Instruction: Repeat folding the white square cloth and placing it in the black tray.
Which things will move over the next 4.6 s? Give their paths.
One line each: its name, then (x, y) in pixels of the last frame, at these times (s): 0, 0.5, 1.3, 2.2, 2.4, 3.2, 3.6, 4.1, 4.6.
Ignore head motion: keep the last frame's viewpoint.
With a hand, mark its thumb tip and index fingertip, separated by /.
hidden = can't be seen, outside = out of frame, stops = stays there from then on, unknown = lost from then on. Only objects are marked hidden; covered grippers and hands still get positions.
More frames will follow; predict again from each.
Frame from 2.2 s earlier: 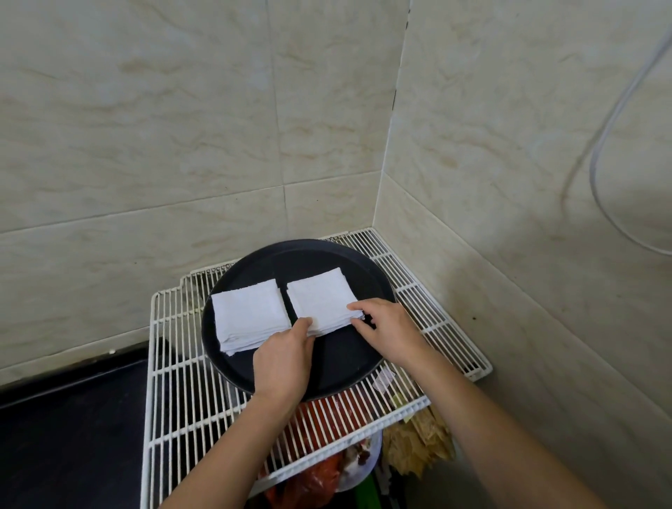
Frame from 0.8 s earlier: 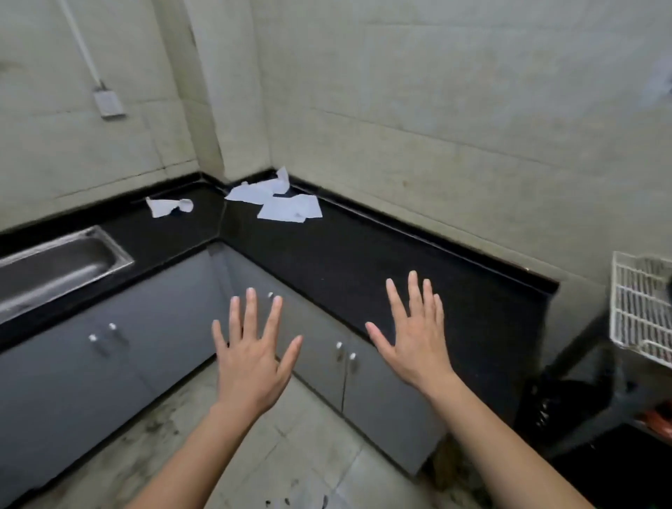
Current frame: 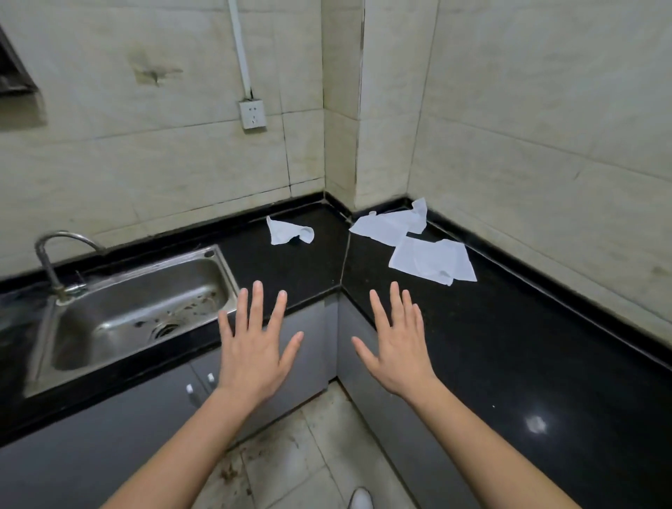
white square cloth: (287, 232) (287, 232) (287, 232) (287, 256) (301, 236) (305, 237) (304, 271) (302, 263) (304, 269)
left hand: (297, 332)/(278, 297) (294, 241)/(277, 228) (277, 238)/(277, 232) (272, 253)/(271, 253) (275, 218)/(274, 217) (275, 239)/(277, 233) (276, 286)/(279, 284) (272, 249)/(270, 249) (271, 251)/(270, 251)
right hand: (357, 335)/(378, 291) (339, 236)/(348, 212) (302, 232)/(302, 226) (321, 254)/(322, 257) (326, 221)/(327, 222) (333, 233)/(330, 232) (339, 275)/(334, 275) (328, 241)/(326, 238) (325, 242)/(326, 243)

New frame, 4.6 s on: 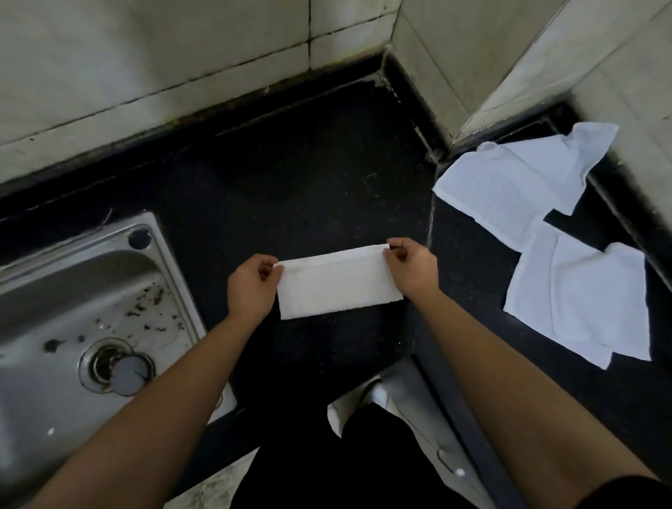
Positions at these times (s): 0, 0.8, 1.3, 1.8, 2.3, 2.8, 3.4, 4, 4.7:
white square cloth: (338, 282) (326, 283) (339, 281) (343, 280) (339, 281) (305, 282) (302, 290) (306, 289) (321, 311)
left hand: (278, 267)/(275, 262) (307, 298)/(297, 264) (328, 295)/(315, 254) (339, 301)/(325, 256) (329, 289)/(313, 251) (242, 281)/(254, 280) (296, 311)/(282, 264) (301, 312)/(284, 261) (309, 300)/(295, 250)
right hand: (390, 250)/(389, 241) (336, 287)/(345, 250) (387, 270)/(407, 253) (382, 274)/(388, 281) (373, 262)/(373, 260) (280, 295)/(285, 282) (317, 309)/(316, 261) (326, 304)/(338, 257) (347, 304)/(345, 303)

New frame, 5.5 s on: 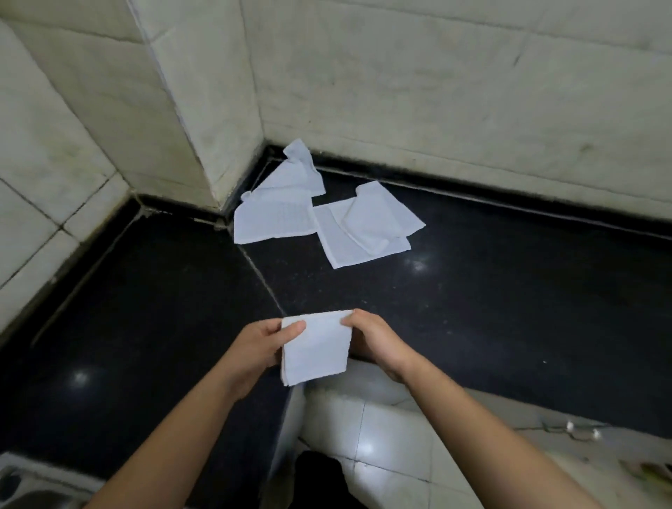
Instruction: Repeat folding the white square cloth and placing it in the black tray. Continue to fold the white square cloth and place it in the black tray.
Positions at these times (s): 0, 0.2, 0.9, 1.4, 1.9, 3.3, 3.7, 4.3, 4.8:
white square cloth: (316, 346) (422, 377) outside outside outside outside outside outside outside
left hand: (303, 326)/(311, 328) (404, 342)/(409, 344) outside outside outside outside outside outside outside
right hand: (339, 321)/(335, 331) (447, 350)/(437, 355) outside outside outside outside outside outside outside

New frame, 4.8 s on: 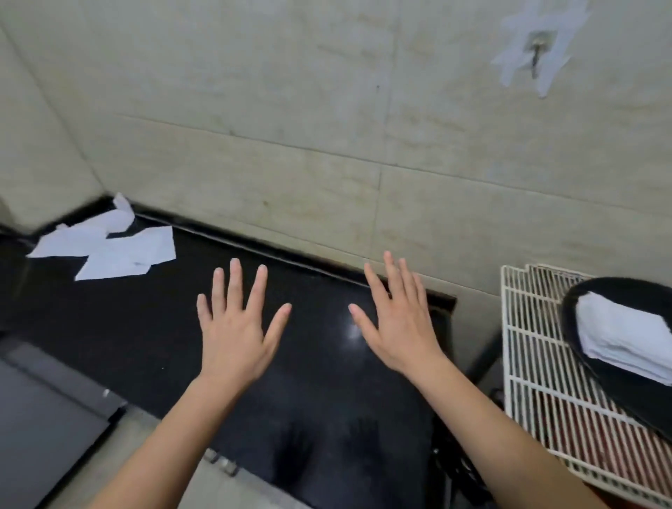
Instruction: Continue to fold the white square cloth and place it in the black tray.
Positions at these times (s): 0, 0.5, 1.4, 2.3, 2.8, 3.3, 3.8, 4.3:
white square cloth: (144, 248) (144, 248) (144, 248) (136, 261) (117, 260) (111, 256) (131, 266) (109, 328)
left hand: (284, 307)/(259, 272) outside (8, 248)/(15, 239) (82, 289)/(84, 285) (68, 271)/(70, 269) (67, 229)/(67, 227) (76, 264)/(79, 260) (35, 342)/(41, 340)
right hand: (357, 305)/(371, 267) (56, 327)/(80, 282) (96, 242)/(114, 224) (138, 273)/(147, 260) (125, 274)/(127, 270) (118, 235)/(118, 234) (122, 276)/(124, 271) (91, 362)/(92, 363)

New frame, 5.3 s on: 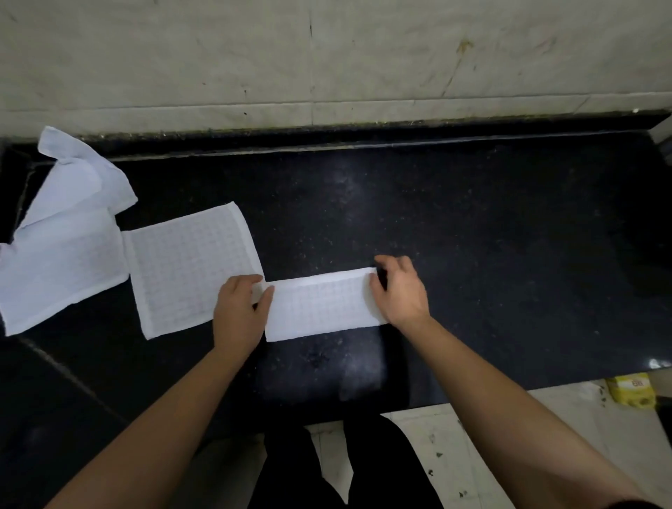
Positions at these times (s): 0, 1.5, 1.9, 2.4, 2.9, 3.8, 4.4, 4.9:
white square cloth: (323, 304) (342, 313) (344, 327) (339, 334) (359, 223) (333, 340) (331, 320) (327, 319)
left hand: (268, 289)/(260, 280) (309, 332)/(293, 299) (299, 339)/(287, 321) (311, 303)/(293, 257) (326, 216)/(329, 207) (313, 403)/(310, 397) (304, 307)/(303, 301) (304, 317)/(298, 291)
right hand: (374, 276)/(378, 260) (375, 298)/(391, 268) (396, 320)/(399, 309) (370, 294)/(369, 291) (379, 232)/(376, 224) (356, 393)/(364, 389) (351, 300)/(352, 298) (349, 313)/(353, 284)

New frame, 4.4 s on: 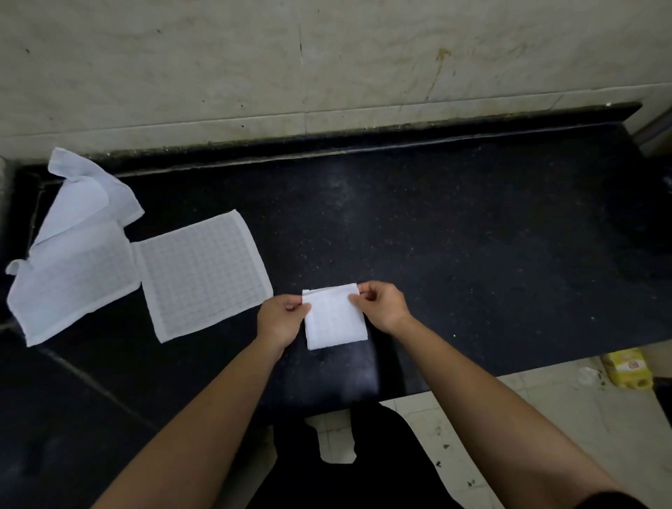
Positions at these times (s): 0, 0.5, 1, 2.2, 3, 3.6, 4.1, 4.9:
white square cloth: (334, 316) (330, 314) (330, 312) (330, 327) (535, 432) outside outside outside
left hand: (307, 305)/(306, 300) (308, 314)/(301, 290) (320, 330)/(310, 289) (313, 319)/(318, 318) (533, 395)/(522, 394) outside outside outside
right hand: (351, 296)/(352, 294) (350, 307)/(352, 281) (340, 331)/(347, 287) (352, 330)/(352, 328) (594, 433)/(575, 415) outside outside outside

